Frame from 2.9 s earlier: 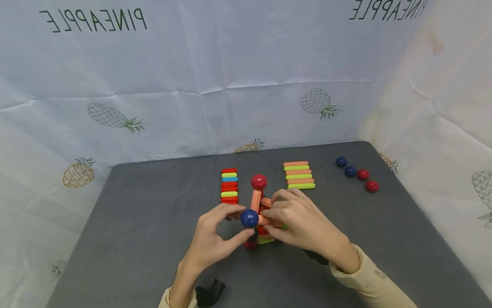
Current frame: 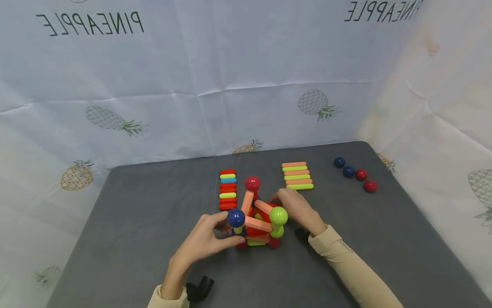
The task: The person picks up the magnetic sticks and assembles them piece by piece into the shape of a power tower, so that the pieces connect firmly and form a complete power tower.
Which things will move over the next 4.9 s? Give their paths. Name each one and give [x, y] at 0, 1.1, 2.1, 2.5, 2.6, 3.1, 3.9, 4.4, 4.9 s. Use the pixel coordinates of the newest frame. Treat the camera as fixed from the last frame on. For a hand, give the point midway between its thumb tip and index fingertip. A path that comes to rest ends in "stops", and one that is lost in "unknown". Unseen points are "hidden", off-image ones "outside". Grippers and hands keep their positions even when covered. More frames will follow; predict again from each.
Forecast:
magnetic stick-and-ball tower: [257, 220] [263, 215] [262, 214] [263, 215] [264, 215] [263, 214] [264, 219] [265, 216] [266, 207]
short red magnetic stick: [228, 206] [228, 206] [228, 206] [231, 207] [231, 207] [225, 190] [268, 209] [266, 211] [278, 200]
left hand: [242, 237] [246, 210] [235, 213] [229, 213] [229, 213] [228, 196] [273, 216] [260, 217] [269, 226]
right hand: [274, 209] [273, 193] [277, 216] [279, 218] [279, 218] [278, 218] [279, 215] [280, 214] [286, 188]

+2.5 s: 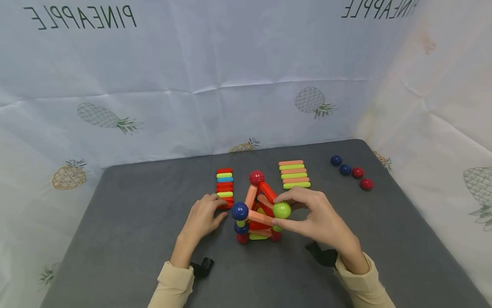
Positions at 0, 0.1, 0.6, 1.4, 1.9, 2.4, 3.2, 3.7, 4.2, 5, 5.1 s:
magnetic stick-and-ball tower: [260, 214] [260, 214] [259, 213] [261, 218] [262, 215] [262, 206] [269, 206] [269, 204] [263, 205] [256, 209] [256, 209]
short red magnetic stick: [268, 192] [268, 192] [268, 192] [268, 192] [268, 192] [263, 183] [261, 185] [258, 185] [251, 185] [243, 183] [242, 183]
short red magnetic stick: [228, 205] [227, 205] [222, 189] [265, 208] [263, 209] [275, 199] [280, 185] [277, 183] [269, 182] [257, 184] [257, 185]
short red magnetic stick: [228, 199] [228, 199] [228, 199] [228, 199] [228, 199] [228, 199] [228, 199] [225, 207] [223, 190] [264, 206] [263, 205]
left hand: [226, 212] [226, 212] [225, 195] [269, 214] [257, 216] [266, 226] [227, 207] [227, 210] [227, 193] [264, 211] [264, 210]
right hand: [275, 217] [276, 217] [275, 217] [276, 214] [277, 213] [283, 187] [289, 204] [287, 207] [280, 204] [268, 205] [268, 205]

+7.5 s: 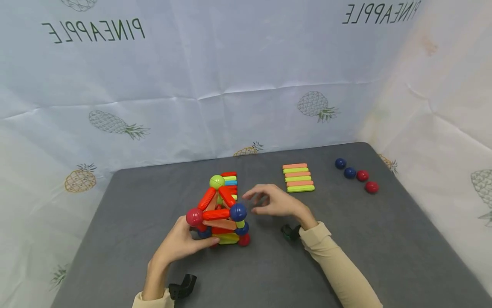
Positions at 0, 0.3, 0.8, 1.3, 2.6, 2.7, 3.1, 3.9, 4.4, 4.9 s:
magnetic stick-and-ball tower: [218, 216] [220, 218] [221, 218] [217, 217] [199, 204] [199, 204] [198, 203] [198, 203] [196, 206] [199, 207]
short red magnetic stick: [207, 198] [208, 201] [208, 201] [206, 200] [186, 187] [186, 187] [186, 183] [185, 184] [185, 187] [189, 184]
short red magnetic stick: [227, 197] [228, 198] [229, 198] [226, 197] [204, 182] [203, 182] [202, 180] [202, 181] [201, 182] [202, 195]
short red magnetic stick: [216, 214] [219, 216] [219, 217] [215, 216] [196, 199] [196, 198] [194, 197] [193, 198] [191, 201] [178, 199]
short yellow-green magnetic stick: [234, 197] [238, 198] [245, 199] [256, 198] [212, 181] [211, 184] [209, 184] [211, 185] [209, 189] [187, 204]
left hand: [217, 232] [216, 236] [215, 237] [212, 234] [196, 216] [195, 216] [193, 214] [194, 215] [193, 217] [177, 208]
right hand: [245, 207] [231, 199] [246, 203] [254, 201] [212, 188] [211, 190] [208, 193] [223, 181] [226, 196] [231, 200]

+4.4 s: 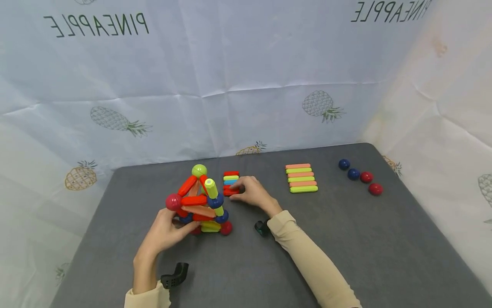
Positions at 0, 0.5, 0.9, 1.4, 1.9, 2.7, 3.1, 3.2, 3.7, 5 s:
magnetic stick-and-ball tower: [198, 205] [202, 206] [200, 206] [204, 206] [207, 207] [212, 209] [209, 213] [209, 213] [206, 216] [206, 220]
short red magnetic stick: [188, 186] [191, 183] [191, 182] [196, 182] [200, 183] [207, 184] [205, 188] [206, 188] [205, 191] [207, 197]
short red magnetic stick: [204, 181] [204, 194] [203, 194] [207, 195] [210, 196] [215, 200] [211, 205] [211, 205] [207, 209] [203, 217]
short red magnetic stick: [194, 200] [180, 199] [179, 195] [184, 196] [187, 195] [193, 196] [191, 200] [191, 200] [188, 202] [188, 206]
short yellow-green magnetic stick: [211, 188] [189, 203] [187, 203] [191, 204] [194, 205] [198, 209] [189, 213] [190, 213] [183, 215] [175, 220]
short red magnetic stick: [231, 192] [238, 196] [240, 194] [239, 161] [221, 162] [223, 172] [221, 177] [222, 178] [221, 184] [221, 198]
short red magnetic stick: [228, 187] [228, 187] [228, 187] [228, 187] [228, 187] hidden hidden hidden hidden [228, 162]
left hand: [195, 217] [179, 207] [169, 192] [177, 189] [185, 187] [193, 191] [189, 199] [188, 200] [185, 195] [187, 214]
right hand: [228, 195] [234, 199] [236, 195] [237, 163] [219, 166] [221, 179] [219, 185] [219, 186] [223, 183] [226, 168]

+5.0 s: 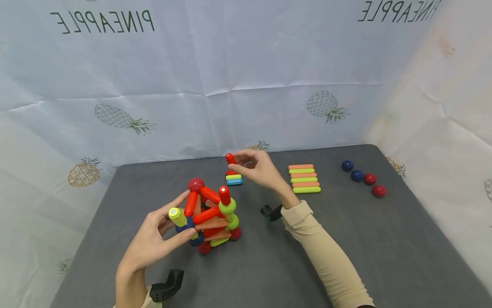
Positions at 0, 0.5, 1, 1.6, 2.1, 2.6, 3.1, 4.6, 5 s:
short red magnetic stick: [210, 195] [218, 203] stops
short red magnetic stick: [191, 204] [198, 206] stops
short red magnetic stick: [224, 196] [225, 217] [231, 216] stops
short red magnetic stick: [231, 161] [218, 170] [210, 179] stops
red magnetic ball: [379, 191] [379, 191] [379, 191] [379, 191] [379, 191] hidden hidden [229, 201] [232, 201]
left hand: [189, 212] [193, 212] [199, 211] [204, 214] [205, 214] stops
right hand: [229, 167] [217, 175] [209, 184] [207, 186] [273, 165] [366, 183] unknown

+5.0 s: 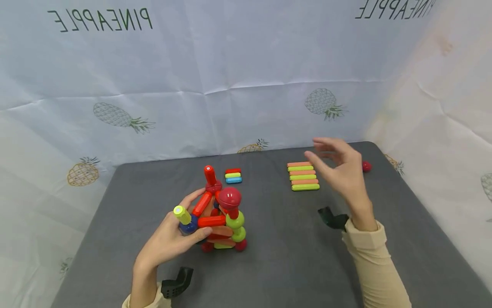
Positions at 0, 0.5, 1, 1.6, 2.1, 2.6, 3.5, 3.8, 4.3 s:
magnetic stick-and-ball tower: [214, 221] [214, 222] [214, 221] [215, 223] hidden hidden [221, 214] [222, 213] [215, 220]
dark blue magnetic ball: [354, 171] [354, 171] [357, 177] [213, 196] [146, 221] [164, 208] [175, 208] [174, 208] [172, 203]
right hand: [313, 152] [352, 171] [354, 175] [212, 197] [133, 229] [152, 213] [164, 213] [161, 215] [249, 192]

